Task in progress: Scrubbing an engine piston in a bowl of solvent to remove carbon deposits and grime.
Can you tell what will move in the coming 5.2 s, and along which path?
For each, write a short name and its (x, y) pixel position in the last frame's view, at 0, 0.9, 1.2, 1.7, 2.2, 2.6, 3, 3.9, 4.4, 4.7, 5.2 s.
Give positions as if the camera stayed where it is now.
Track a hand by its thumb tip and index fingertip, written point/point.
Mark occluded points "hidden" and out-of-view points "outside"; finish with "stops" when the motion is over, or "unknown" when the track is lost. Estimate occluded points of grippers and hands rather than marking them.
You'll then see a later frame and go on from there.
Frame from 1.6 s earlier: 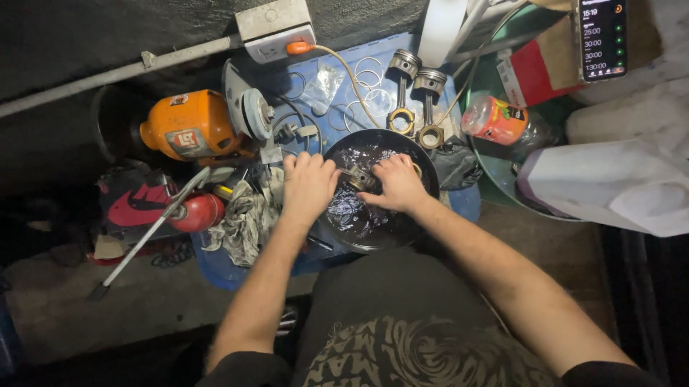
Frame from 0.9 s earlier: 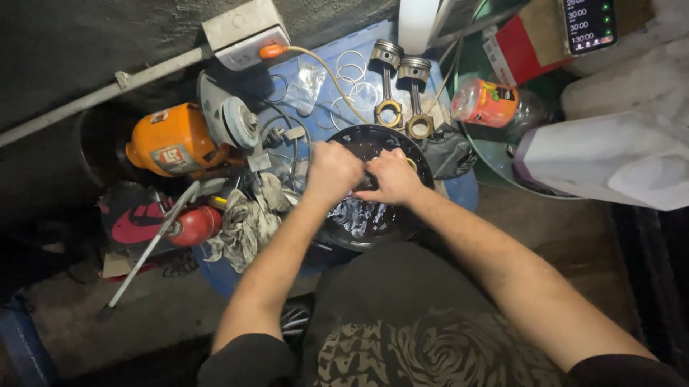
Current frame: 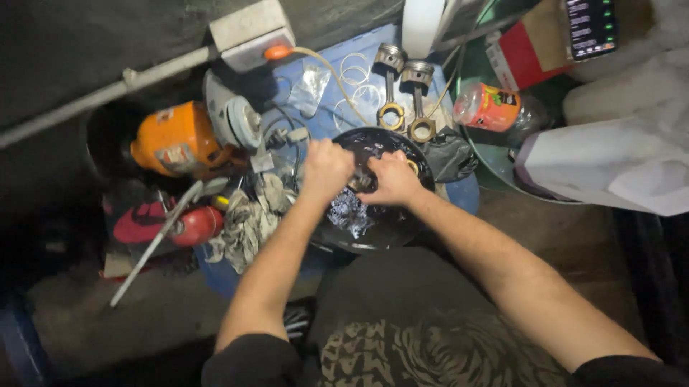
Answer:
left hand: (351, 155)/(344, 164) (349, 153)/(341, 164) (352, 160)/(343, 171) (350, 173)/(342, 182) (361, 179)/(352, 186) (349, 166)/(342, 176) (349, 165)/(342, 175) (332, 185)/(320, 189) (353, 176)/(342, 179) (359, 181)/(350, 184) (355, 184)/(346, 184)

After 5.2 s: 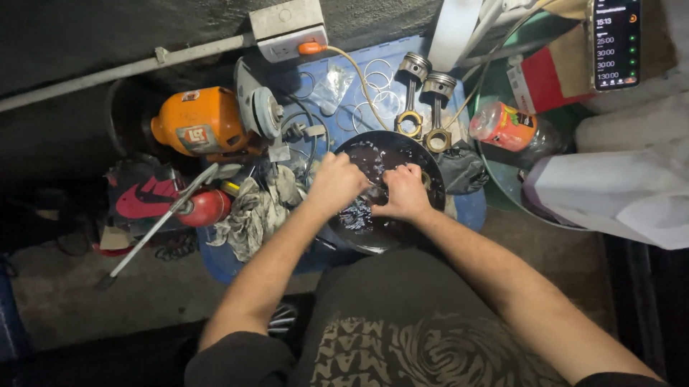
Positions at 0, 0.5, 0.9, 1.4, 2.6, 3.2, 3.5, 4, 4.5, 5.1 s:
engine piston with connecting rod: (376, 192) (370, 190) (376, 193) (372, 192) (367, 187) (371, 174) (370, 173) (370, 178) (368, 193) (369, 189)
left hand: (368, 186)/(359, 184) (357, 174)/(346, 177) (368, 184)/(359, 185) (366, 177)/(356, 176) (336, 181)/(324, 188) (344, 184)/(332, 188) (343, 174)/(331, 181) (345, 177)/(331, 183) (346, 183)/(334, 187) (357, 170)/(342, 172)
right hand: (370, 211)/(388, 189) (368, 211)/(386, 187) (367, 209)/(386, 186) (369, 209)/(386, 185) (397, 192)/(395, 185) (385, 193)/(392, 177) (362, 196)/(382, 168) (364, 198)/(383, 177) (368, 218)/(381, 185) (375, 208)/(388, 180)

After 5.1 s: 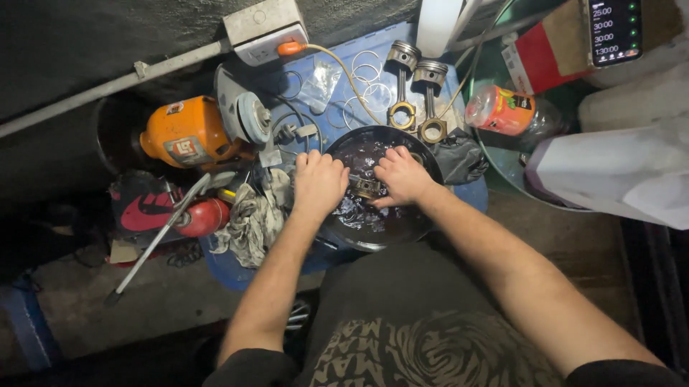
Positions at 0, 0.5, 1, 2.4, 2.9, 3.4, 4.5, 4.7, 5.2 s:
left hand: (350, 170)/(335, 172) (358, 168)/(346, 176) (369, 173)/(359, 181) (359, 169)/(349, 175) (374, 173)/(363, 179) (378, 178)/(366, 182) (368, 174)/(357, 181) (355, 165)/(343, 172) (362, 187)/(351, 189)

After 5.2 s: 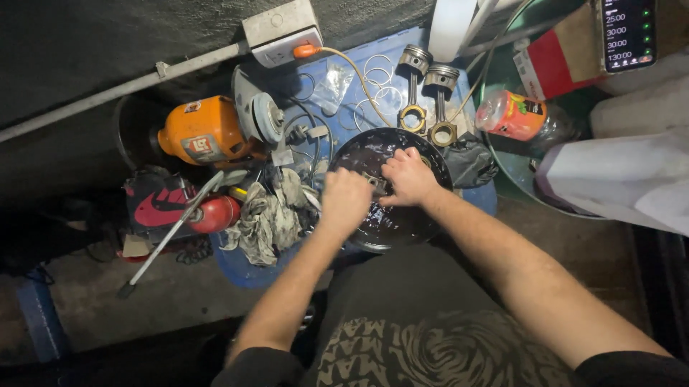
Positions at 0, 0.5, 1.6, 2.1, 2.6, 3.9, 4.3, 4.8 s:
left hand: (372, 187)/(361, 189) (356, 178)/(349, 185) (368, 185)/(361, 193) (370, 187)/(362, 194) (375, 191)/(367, 194) (365, 181)/(360, 189) stops

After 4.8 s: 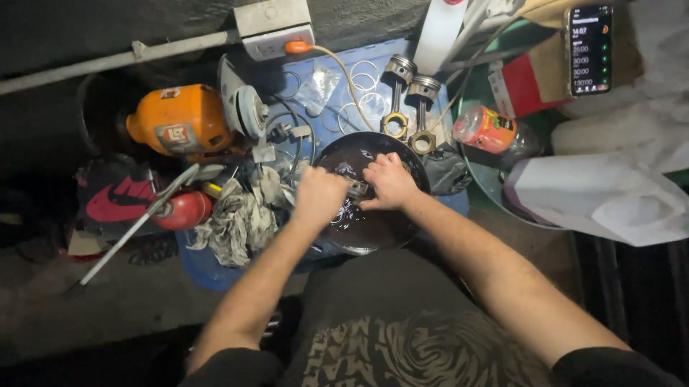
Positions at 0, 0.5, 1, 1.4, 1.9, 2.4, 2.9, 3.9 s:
engine piston with connecting rod: (360, 189) (357, 187) (354, 187) (357, 189) (364, 176) (367, 167) (365, 176) (361, 185)
left hand: (346, 183)/(339, 191) (350, 179)/(337, 184) (327, 174)/(313, 184) (325, 196)/(319, 199) (346, 181)/(339, 185) (341, 185)/(332, 189) (339, 188)/(332, 190) (345, 192)/(338, 192)
right hand: (362, 208)/(371, 182) (362, 207)/(372, 181) (362, 207)/(372, 182) (355, 210)/(375, 185) (355, 196)/(380, 182) (380, 190)/(385, 180) (378, 198)/(383, 180) (348, 203)/(378, 185)

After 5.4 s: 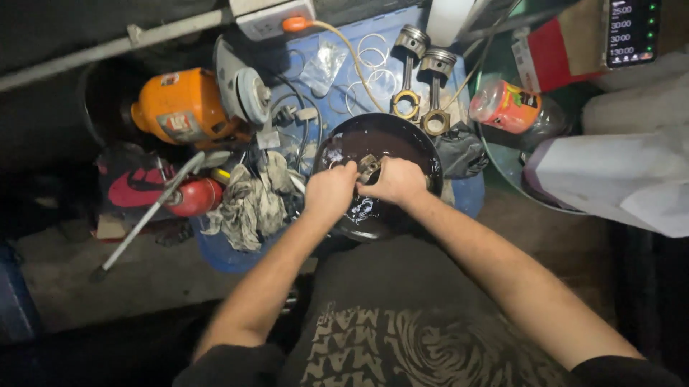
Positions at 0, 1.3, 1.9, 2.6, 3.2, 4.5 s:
left hand: (357, 176)/(348, 179) (366, 166)/(357, 169) (363, 185)/(355, 175) (368, 162)/(364, 160) (360, 164)/(351, 168) (362, 184)/(355, 182)

